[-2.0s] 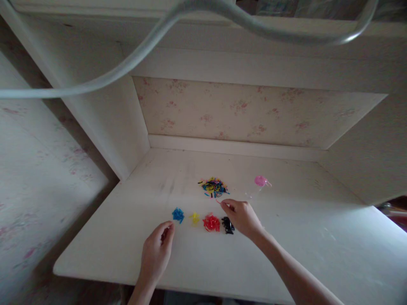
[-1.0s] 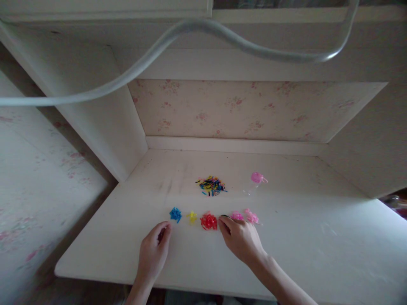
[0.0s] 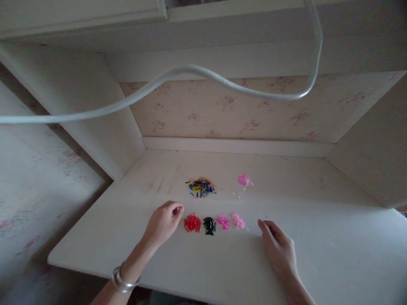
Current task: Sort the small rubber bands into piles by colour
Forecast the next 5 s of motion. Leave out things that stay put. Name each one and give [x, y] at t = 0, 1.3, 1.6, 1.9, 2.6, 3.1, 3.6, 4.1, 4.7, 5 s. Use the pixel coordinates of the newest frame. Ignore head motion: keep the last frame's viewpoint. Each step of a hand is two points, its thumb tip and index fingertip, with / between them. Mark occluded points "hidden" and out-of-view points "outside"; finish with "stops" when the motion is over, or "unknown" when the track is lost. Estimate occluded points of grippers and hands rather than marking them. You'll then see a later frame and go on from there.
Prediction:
yellow rubber band: hidden [194, 186] [183, 196] [173, 216] hidden hidden hidden hidden hidden hidden
left hand: [182, 208]/[183, 209] [193, 188]/[194, 189] [182, 197]/[182, 199] [171, 217]/[171, 220] [157, 225]/[159, 224] [141, 234]/[142, 231] stops
right hand: [261, 223]/[259, 227] [261, 221]/[258, 226] [260, 221]/[258, 227] [259, 221]/[257, 226] [258, 222]/[257, 227] [235, 220]/[236, 225] [191, 191]/[194, 193] [195, 191]/[194, 189] stops

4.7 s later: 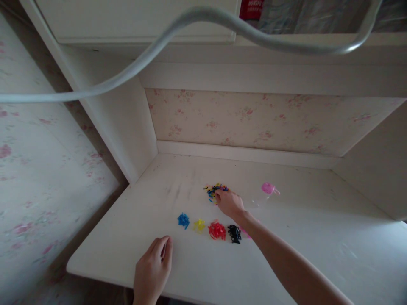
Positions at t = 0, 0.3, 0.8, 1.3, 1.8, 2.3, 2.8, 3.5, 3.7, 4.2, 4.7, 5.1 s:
yellow rubber band: hidden hidden hidden hidden [217, 191] [220, 193] [208, 209] hidden hidden hidden hidden hidden
left hand: [170, 243]/[170, 240] [170, 243]/[170, 240] [170, 244]/[171, 241] [170, 244]/[170, 241] [170, 245]/[171, 242] [170, 244]/[170, 241] [171, 243]/[171, 241] [171, 244]/[170, 242] [171, 243]/[172, 241] [222, 214]/[222, 214] [220, 199]/[219, 201] [216, 198]/[216, 200]
right hand: [217, 195]/[217, 198] [218, 197]/[216, 196] [215, 196]/[214, 199] [214, 195]/[214, 198] [218, 191]/[216, 191] [221, 193]/[220, 194] [212, 209]/[209, 211] [217, 223]/[215, 230] [249, 234]/[246, 237] [295, 250]/[292, 261] [298, 250]/[295, 263] [295, 250]/[295, 264]

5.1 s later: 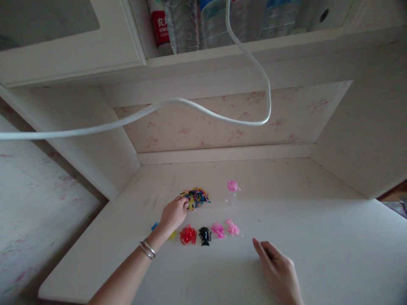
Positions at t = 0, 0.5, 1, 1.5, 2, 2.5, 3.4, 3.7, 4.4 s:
yellow rubber band: [188, 203] [180, 207] [170, 229] hidden hidden hidden hidden hidden hidden
yellow rubber band: hidden hidden hidden hidden hidden hidden hidden [193, 204] [168, 227]
left hand: [186, 203]/[188, 205] [177, 208]/[180, 208] [168, 231]/[170, 229] [153, 244]/[154, 243] [147, 250]/[150, 248] [147, 252]/[151, 250] [149, 252]/[153, 252] stops
right hand: [253, 244]/[257, 258] [254, 245]/[257, 258] [253, 245]/[256, 256] [252, 245]/[256, 256] [202, 218]/[202, 221] [189, 208]/[192, 213] [192, 207]/[193, 211] [194, 204]/[195, 207] [174, 226]/[175, 235]

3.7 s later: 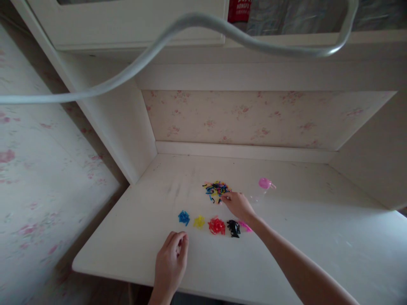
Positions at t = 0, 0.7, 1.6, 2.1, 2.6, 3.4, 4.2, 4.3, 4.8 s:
yellow rubber band: [221, 197] [200, 216] hidden hidden hidden hidden hidden hidden hidden
yellow rubber band: hidden hidden hidden hidden hidden [215, 193] [203, 212] [202, 218] hidden
left hand: [186, 238]/[189, 238] [187, 238]/[189, 238] [213, 205]/[212, 208] [215, 194]/[213, 193] [212, 192]/[211, 192] [214, 193]/[214, 193] [202, 210]/[201, 209] [201, 218]/[200, 216] [199, 234]/[197, 228]
right hand: [223, 197]/[222, 200] [207, 216]/[207, 224] [293, 221]/[289, 232] [291, 220]/[287, 231] [291, 221]/[287, 231] [290, 221]/[286, 231] stops

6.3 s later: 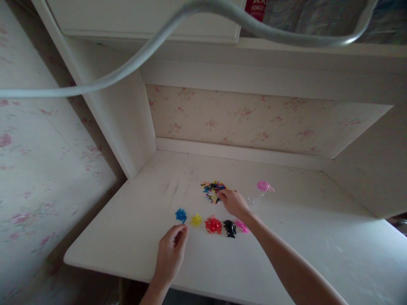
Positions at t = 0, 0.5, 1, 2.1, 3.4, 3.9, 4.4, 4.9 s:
yellow rubber band: [218, 193] [202, 213] [195, 219] hidden hidden hidden hidden hidden
pink rubber band: hidden hidden hidden hidden [205, 195] [211, 196] [262, 220] hidden
left hand: [187, 230]/[189, 227] [188, 230]/[189, 227] [188, 229]/[191, 227] [217, 207]/[217, 209] [204, 197]/[205, 198] [212, 196]/[210, 198] [262, 221]/[260, 224] [236, 218]/[235, 217]
right hand: [220, 193]/[219, 197] [205, 212]/[204, 217] [198, 218]/[198, 224] [288, 254]/[284, 252] [292, 257]/[286, 256] [292, 257]/[286, 257] [295, 256]/[286, 256] [296, 257]/[286, 258]

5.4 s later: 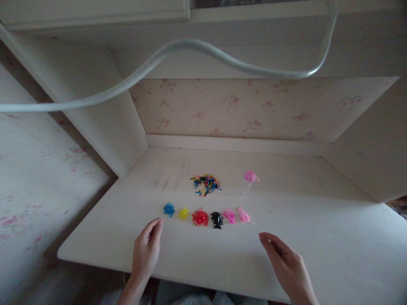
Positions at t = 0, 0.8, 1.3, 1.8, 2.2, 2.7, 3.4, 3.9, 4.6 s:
light pink rubber band: hidden hidden [206, 191] [236, 203] [247, 217] hidden hidden hidden hidden
black rubber band: hidden hidden hidden hidden hidden hidden [205, 194] [207, 194] [213, 221]
left hand: [160, 223]/[161, 220] [164, 229]/[168, 224] [165, 228]/[169, 225] [167, 230]/[170, 225] [169, 229]/[170, 225] [169, 222]/[170, 220] [206, 196]/[204, 197] [207, 195]/[205, 198] [211, 224]/[210, 227]
right hand: [261, 238]/[258, 237] [206, 196]/[205, 198] [207, 192]/[208, 197] [239, 204]/[237, 207] [252, 220]/[248, 221] [274, 229]/[271, 229] [271, 225]/[267, 227] stops

